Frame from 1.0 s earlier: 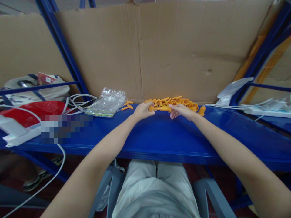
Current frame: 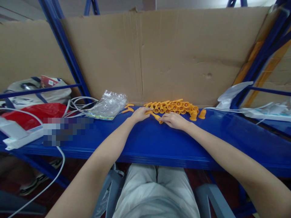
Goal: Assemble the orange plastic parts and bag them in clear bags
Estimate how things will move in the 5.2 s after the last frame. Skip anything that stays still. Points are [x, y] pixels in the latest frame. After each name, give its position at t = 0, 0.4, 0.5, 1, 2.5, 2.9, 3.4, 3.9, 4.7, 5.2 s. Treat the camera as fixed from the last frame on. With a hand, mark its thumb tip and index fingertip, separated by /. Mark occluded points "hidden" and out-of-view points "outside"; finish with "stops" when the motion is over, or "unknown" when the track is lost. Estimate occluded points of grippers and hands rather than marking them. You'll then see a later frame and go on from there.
orange plastic corkscrew: [156, 117] [158, 112] [160, 107] [161, 102] hidden hidden hidden hidden hidden hidden
orange corkscrew T-handle: [128, 110] [128, 110] [128, 110] [131, 109] [146, 118] [154, 115] [154, 114] stops
orange flared plastic sleeve: [194, 116] [194, 116] [194, 116] [194, 116] [188, 117] [175, 115] [173, 114] [169, 114] stops
left hand: [149, 114]/[154, 110] [149, 112]/[151, 105] [146, 110]/[149, 104] [131, 111]/[131, 107] [142, 117]/[147, 114] [151, 117]/[153, 115] [151, 117]/[153, 113] [154, 116]/[156, 112] stops
right hand: [163, 120]/[158, 121] [165, 113]/[161, 113] [167, 108]/[163, 108] [165, 104]/[163, 107] [184, 118]/[187, 118] [175, 118]/[174, 115] [173, 115]/[173, 112] [170, 115]/[167, 111] [170, 111]/[169, 109] [169, 109]/[172, 114]

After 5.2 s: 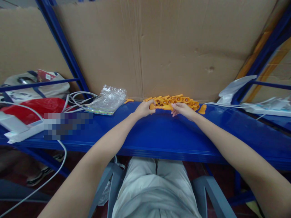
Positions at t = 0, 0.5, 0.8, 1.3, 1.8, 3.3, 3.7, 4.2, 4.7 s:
orange corkscrew T-handle: [154, 107] [154, 107] [154, 106] [154, 106] [154, 107] [154, 106] [156, 108] [156, 92] [157, 96]
orange flared plastic sleeve: [168, 107] [168, 107] [168, 107] [167, 106] [168, 107] [168, 106] [170, 104] [167, 94] [163, 99]
left hand: [153, 110]/[155, 106] [153, 109]/[155, 105] [154, 110]/[155, 105] [153, 109]/[155, 105] [153, 110]/[155, 106] [154, 109]/[155, 105] [156, 108]/[156, 99] [134, 107]/[131, 102] [130, 107]/[126, 104]
right hand: [169, 104]/[172, 109] [168, 107]/[172, 110] [169, 102]/[173, 113] [168, 108]/[170, 106] [169, 104]/[172, 110] [168, 103]/[171, 110] [171, 99]/[173, 103] [162, 97]/[164, 93] [159, 103]/[158, 99]

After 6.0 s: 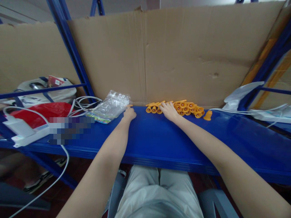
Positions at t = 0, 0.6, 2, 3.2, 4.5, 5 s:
orange corkscrew T-handle: [130, 105] hidden [141, 112] [141, 112] [157, 115] [157, 115]
orange flared plastic sleeve: [208, 115] [208, 115] [207, 116] [206, 117] [176, 118] [177, 115]
left hand: [133, 113]/[134, 111] [138, 111]/[142, 111] [135, 114]/[133, 111] [134, 111]/[136, 106] [153, 117]/[155, 115] [153, 117]/[154, 115]
right hand: [163, 108]/[159, 107] [160, 105]/[158, 105] [205, 111]/[207, 107] [202, 117]/[204, 118] [177, 119]/[176, 116] [177, 117]/[175, 114]

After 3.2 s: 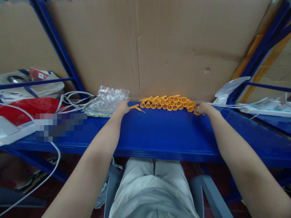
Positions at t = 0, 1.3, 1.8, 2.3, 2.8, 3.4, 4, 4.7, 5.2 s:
orange corkscrew T-handle: [135, 107] [151, 110] [150, 110] [151, 109] [150, 109] stops
orange flared plastic sleeve: [197, 111] [169, 112] [170, 109] [166, 109] [165, 108] stops
left hand: [128, 106]/[130, 101] [147, 112]/[148, 110] [147, 112]/[148, 110] [151, 112]/[152, 108] [150, 112]/[151, 108] [150, 111]/[151, 107] stops
right hand: [194, 111]/[196, 112] [170, 114]/[170, 111] [170, 112]/[169, 109] [166, 110]/[163, 108] [165, 109]/[162, 106] [167, 106]/[166, 105] [166, 110]/[168, 106] [166, 108]/[166, 105] [166, 106]/[169, 111]

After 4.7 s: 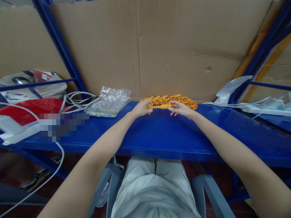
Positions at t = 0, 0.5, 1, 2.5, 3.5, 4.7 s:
orange corkscrew T-handle: [151, 107] [152, 106] [152, 106] [153, 107] [153, 107] [161, 94]
orange flared plastic sleeve: [165, 106] [166, 106] [167, 107] [167, 107] [167, 106] [174, 97]
left hand: [151, 110]/[152, 106] [151, 109]/[152, 106] [152, 109]/[153, 106] [152, 110]/[154, 106] [152, 110]/[153, 106] [141, 107]/[141, 107]
right hand: [168, 107]/[167, 104] [167, 105]/[170, 110] [168, 100]/[170, 112] [167, 102]/[171, 112] [165, 110]/[166, 106] [171, 100]/[173, 95]

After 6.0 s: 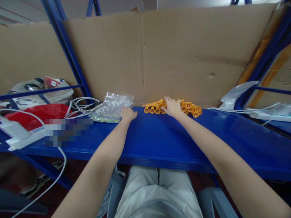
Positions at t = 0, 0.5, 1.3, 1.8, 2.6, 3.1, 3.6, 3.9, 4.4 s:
clear plastic bag: hidden [117, 105] [156, 104] [158, 105] [160, 105] [158, 106] [156, 106] [154, 106] [150, 111]
left hand: [136, 112]/[130, 108] [132, 111]/[126, 106] [155, 110]/[156, 109] [158, 112]/[161, 112] [153, 112]/[152, 114] [156, 118]/[153, 113] [159, 116]/[159, 117] [153, 113]/[154, 114] [148, 121]/[146, 120]
right hand: [162, 106]/[164, 97] [169, 109]/[166, 100] [172, 107]/[169, 93] [168, 110]/[162, 111] [170, 110]/[167, 114] [169, 111]/[167, 114] [166, 113]/[166, 116] [166, 112]/[165, 114] [172, 103]/[170, 99]

